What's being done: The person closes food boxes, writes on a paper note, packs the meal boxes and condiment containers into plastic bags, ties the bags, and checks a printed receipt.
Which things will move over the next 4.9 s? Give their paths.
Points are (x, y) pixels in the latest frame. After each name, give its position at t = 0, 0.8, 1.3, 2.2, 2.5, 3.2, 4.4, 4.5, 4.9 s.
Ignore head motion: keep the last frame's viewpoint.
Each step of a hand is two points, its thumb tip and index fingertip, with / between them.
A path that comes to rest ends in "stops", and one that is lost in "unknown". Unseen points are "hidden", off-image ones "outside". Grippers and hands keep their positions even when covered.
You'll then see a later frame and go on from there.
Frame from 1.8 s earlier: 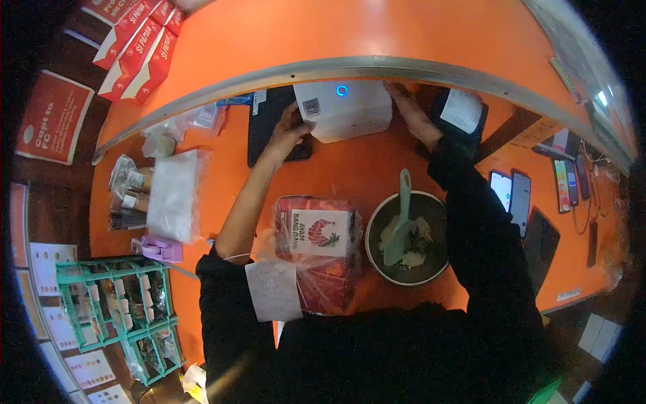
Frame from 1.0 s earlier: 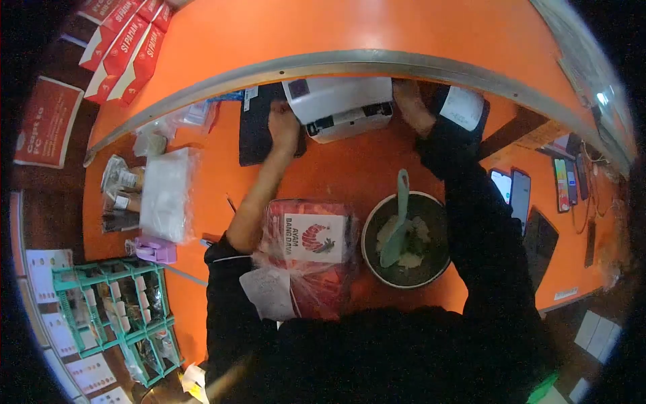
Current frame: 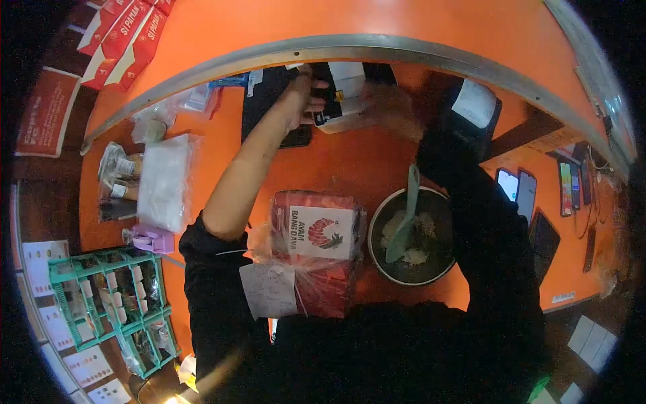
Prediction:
white printer paper roll: (347, 79) (347, 106) (349, 105) (348, 103) (346, 106) (349, 99) (358, 102) stops
left hand: (308, 62)/(326, 83) (331, 99)/(337, 96) (337, 103)/(330, 100) (335, 109)/(336, 107) (336, 112)/(328, 112) (344, 106)/(337, 105) (350, 109)/(342, 106) (352, 113)/(343, 107) (355, 110)/(347, 103)
right hand: (364, 107)/(376, 91) (359, 91)/(361, 89) (353, 104)/(355, 86) (356, 102)/(364, 86) (356, 100)/(361, 86) (361, 107)/(366, 101) (372, 112)/(370, 105) (374, 115)/(372, 107) (371, 115)/(365, 107)

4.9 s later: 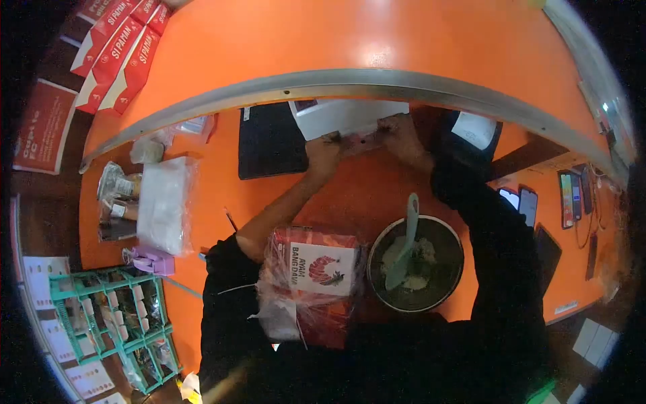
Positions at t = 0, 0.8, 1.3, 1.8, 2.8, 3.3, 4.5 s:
white printer paper roll: (358, 131) (357, 135) (360, 134) (363, 134) (368, 137) (368, 136) (383, 182)
left hand: (353, 137)/(345, 129) (357, 144)/(351, 133) (358, 144)/(348, 131) (347, 145)/(339, 133) (355, 142)/(349, 131) (367, 148)/(360, 136) (360, 126)/(348, 93)
right hand: (369, 142)/(363, 134) (375, 141)/(369, 135) (376, 139)/(374, 128) (377, 143)/(373, 133) (382, 142)/(379, 130) (379, 144)/(373, 135) (375, 110)/(375, 87)

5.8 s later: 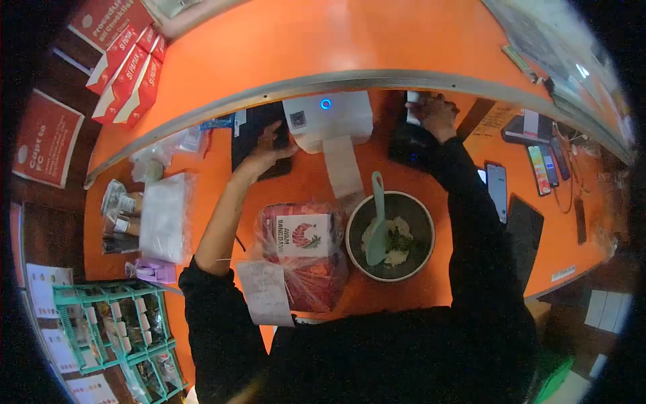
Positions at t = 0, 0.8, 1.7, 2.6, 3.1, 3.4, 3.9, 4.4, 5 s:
long printed receipt: (416, 105) (446, 154) outside outside outside outside outside hidden hidden
steel bowl of rice with teal spoon: (390, 235) (390, 235) (390, 235) (390, 235) (389, 315) outside outside outside outside
left hand: (298, 151)/(277, 124) (397, 130)/(411, 119) outside outside outside outside unknown
right hand: (410, 108)/(419, 98) (462, 194)/(446, 181) outside (408, 265)/(405, 252) (402, 330)/(395, 320) outside outside outside unknown

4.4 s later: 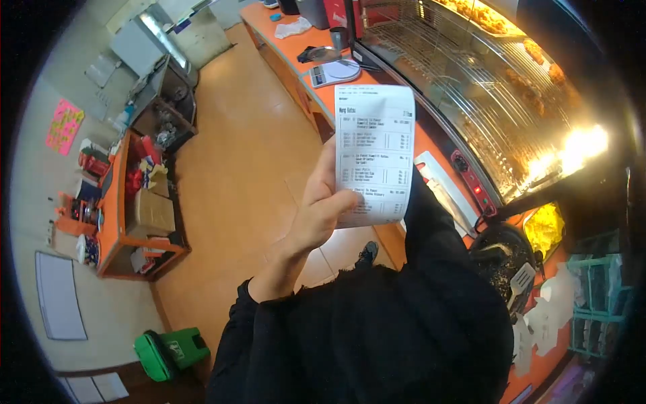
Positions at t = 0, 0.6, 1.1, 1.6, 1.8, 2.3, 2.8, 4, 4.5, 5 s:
long printed receipt: (374, 156) (508, 106) (574, 132) (602, 129) (600, 133) (602, 133) (606, 130) (611, 124) stops
steel bowl of rice with teal spoon: (399, 175) (390, 121) stops
left hand: (356, 202)/(351, 132) (467, 141)/(490, 104) (530, 148)/(556, 136) (564, 156)/(579, 142) (563, 154)/(576, 138) (563, 153)/(575, 134) (569, 151)/(574, 132) (562, 151)/(565, 148) stops
right hand: (387, 145)/(396, 148) (557, 96)/(564, 88) unknown

